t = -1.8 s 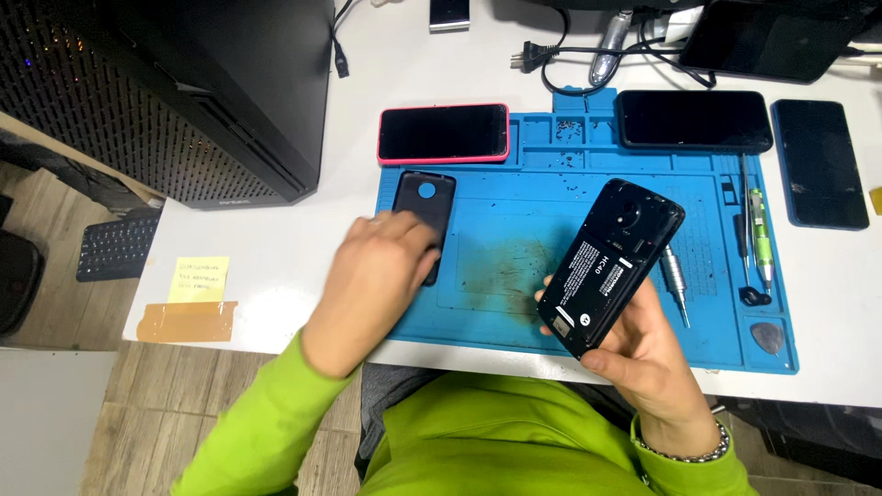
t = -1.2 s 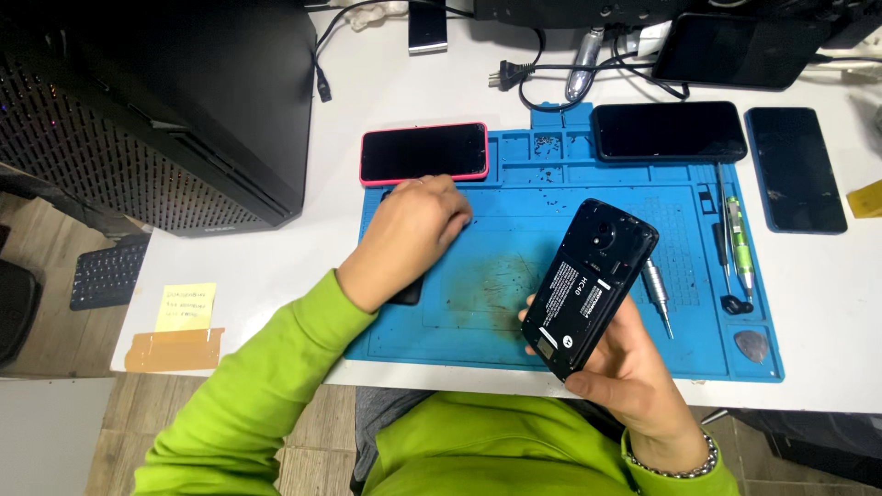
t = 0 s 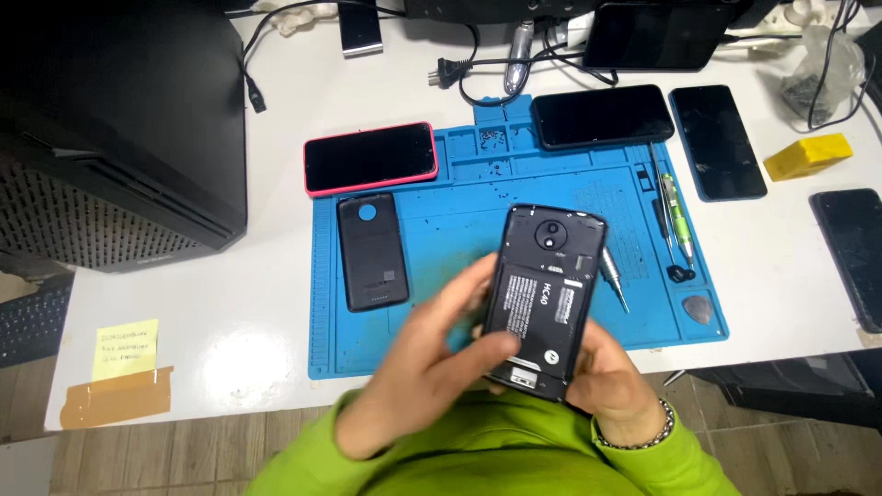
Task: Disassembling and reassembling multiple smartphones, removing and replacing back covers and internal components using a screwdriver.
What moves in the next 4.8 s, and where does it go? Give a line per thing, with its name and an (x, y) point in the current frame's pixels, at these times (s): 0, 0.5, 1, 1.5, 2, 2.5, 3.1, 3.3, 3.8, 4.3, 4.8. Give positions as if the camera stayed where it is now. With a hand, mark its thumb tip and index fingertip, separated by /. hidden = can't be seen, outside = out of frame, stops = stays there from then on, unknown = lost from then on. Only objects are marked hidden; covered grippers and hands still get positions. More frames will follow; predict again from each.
black phone with exposed battery: (543, 302) (519, 305) (511, 295) (503, 292) (497, 280) stops
silver precision screwdriver: (611, 270) (611, 270) (603, 245) (580, 220) (547, 217) (540, 224) (531, 229) (531, 230) (529, 218) (529, 221) (537, 212)
left hand: (518, 347)/(509, 258) (496, 303)/(512, 278) (501, 335)/(494, 264) (484, 328)/(503, 267) (504, 316)/(518, 283) (502, 319)/(514, 285) (503, 320)/(515, 284) (499, 320)/(516, 284) (503, 327)/(515, 286) stops
right hand: (562, 401)/(514, 310) (576, 312)/(583, 283) (607, 262)/(622, 251) (576, 237)/(592, 167) (543, 237)/(563, 179) (534, 245)/(553, 188) (523, 251)/(534, 194) (534, 245)/(527, 198) (521, 248)/(530, 183) (541, 227)/(528, 191) (523, 245)/(540, 181)

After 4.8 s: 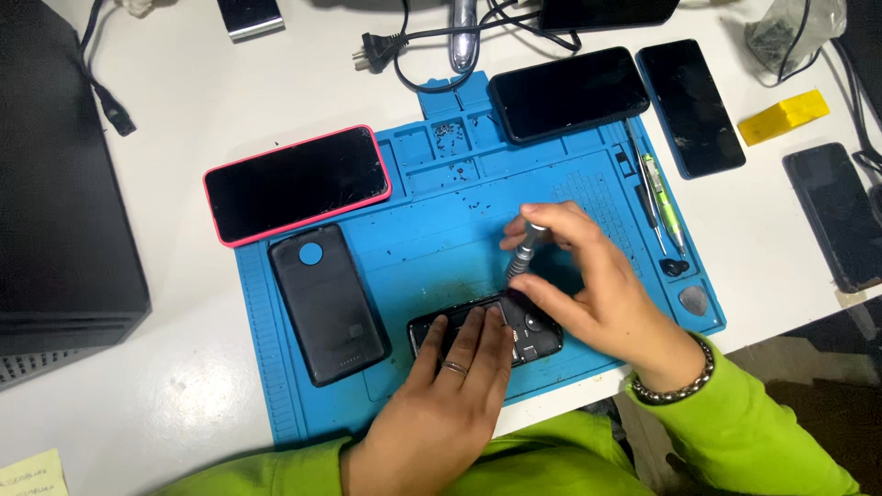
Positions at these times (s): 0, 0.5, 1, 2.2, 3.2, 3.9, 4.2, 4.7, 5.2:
silver precision screwdriver: (525, 252) (519, 258) (518, 265) (520, 261) (520, 232) (625, 242) (617, 240) stops
left hand: (503, 389)/(510, 333) (497, 388)/(506, 331) (503, 387)/(508, 333) (502, 384)/(505, 332) (516, 386)/(491, 295) (508, 397)/(521, 338) (505, 385)/(496, 318) (506, 368)/(487, 276) (486, 329)/(456, 240)
right hand: (513, 291)/(527, 219) (508, 301)/(516, 225) (522, 288)/(517, 238) (519, 289)/(521, 230) (519, 253)/(551, 202) (626, 255)/(706, 176) (613, 253)/(680, 190) (608, 260)/(678, 196) (608, 260)/(674, 194)

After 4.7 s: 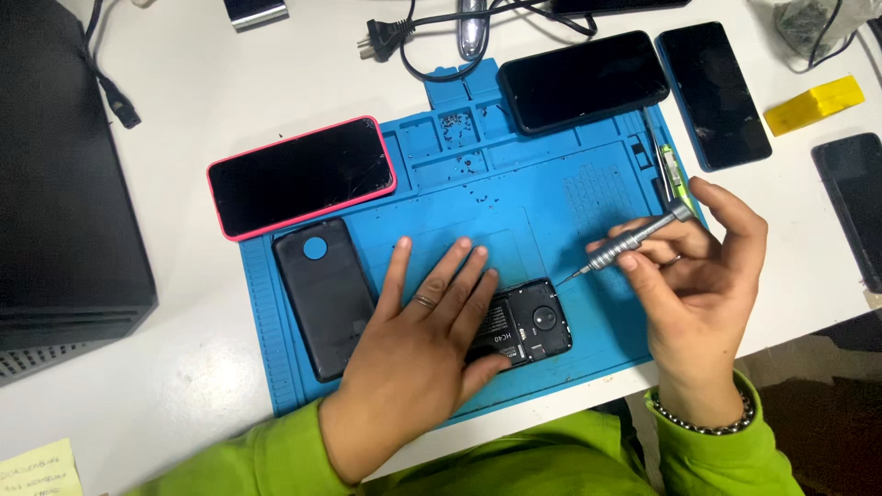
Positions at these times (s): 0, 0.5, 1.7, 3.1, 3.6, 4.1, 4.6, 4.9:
silver precision screwdriver: (628, 241) (626, 241) (604, 252) (581, 262) (580, 254) (583, 252) (588, 251) (592, 251)
left hand: (514, 369)/(496, 274) (493, 328)/(464, 237) (500, 373)/(521, 330) (497, 374)/(518, 331) stops
right hand: (623, 258)/(700, 192) (623, 258)/(695, 190) (596, 272)/(648, 218) (589, 277)/(593, 232) (576, 275)/(600, 209) (579, 274)/(608, 205) (619, 265)/(612, 214) (621, 268)/(613, 221)

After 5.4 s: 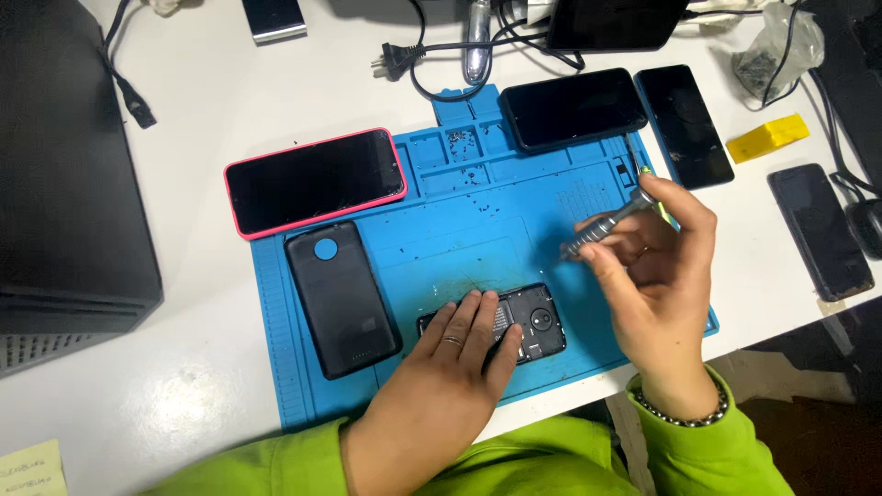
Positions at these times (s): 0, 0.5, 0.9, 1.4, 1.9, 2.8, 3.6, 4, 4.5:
silver precision screwdriver: (601, 227) (529, 209) (525, 211) (528, 210) (598, 243) (567, 301) (551, 305) (548, 303) (556, 301)
left hand: (500, 375)/(516, 331) (503, 379)/(500, 312) (477, 325)/(464, 297) (486, 332)/(475, 301) (492, 344)/(476, 307) (493, 382)/(498, 326) (491, 378)/(496, 321) (494, 381)/(498, 319) (492, 374)/(496, 321)
right hand: (588, 249)/(649, 185) (521, 223)/(563, 169) (519, 227)/(559, 175) (517, 230)/(558, 176) (588, 261)/(644, 201) (556, 327)/(606, 276) (558, 320)/(575, 275) (543, 326)/(573, 272) (572, 306)/(580, 275)

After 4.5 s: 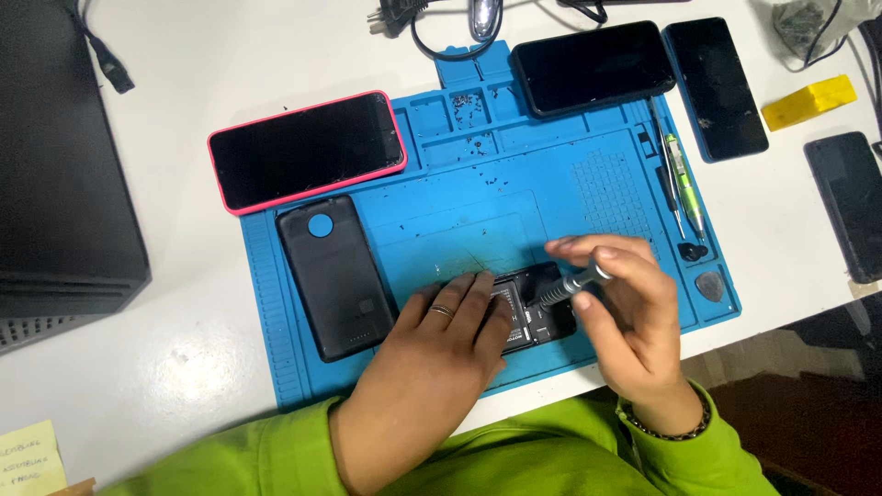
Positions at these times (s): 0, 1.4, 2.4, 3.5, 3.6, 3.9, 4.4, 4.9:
silver precision screwdriver: (569, 284) (554, 295) (556, 298) (569, 284) (570, 284) (567, 287) (561, 298) (557, 293)
right hand: (587, 289)/(597, 256) (563, 303)/(585, 260) (546, 327)/(584, 285) (569, 310)/(611, 260) (572, 306)/(613, 259) (568, 309)/(608, 264) (588, 305)/(589, 270) (560, 315)/(587, 271)

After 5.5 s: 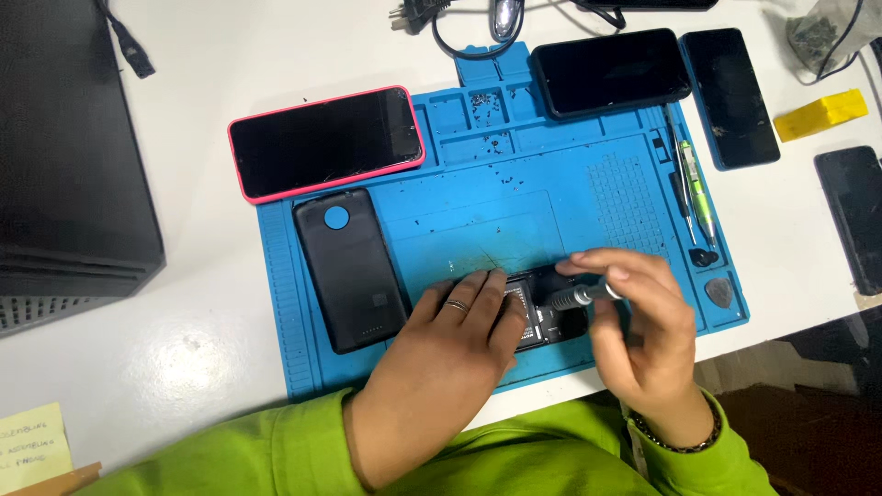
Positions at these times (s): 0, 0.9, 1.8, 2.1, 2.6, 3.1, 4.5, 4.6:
right hand: (607, 295)/(609, 272) (584, 312)/(632, 269) (584, 315)/(630, 270) (581, 313)/(621, 268) (589, 311)/(608, 267) (570, 324)/(612, 272) (592, 304)/(602, 274) (613, 300)/(613, 274)

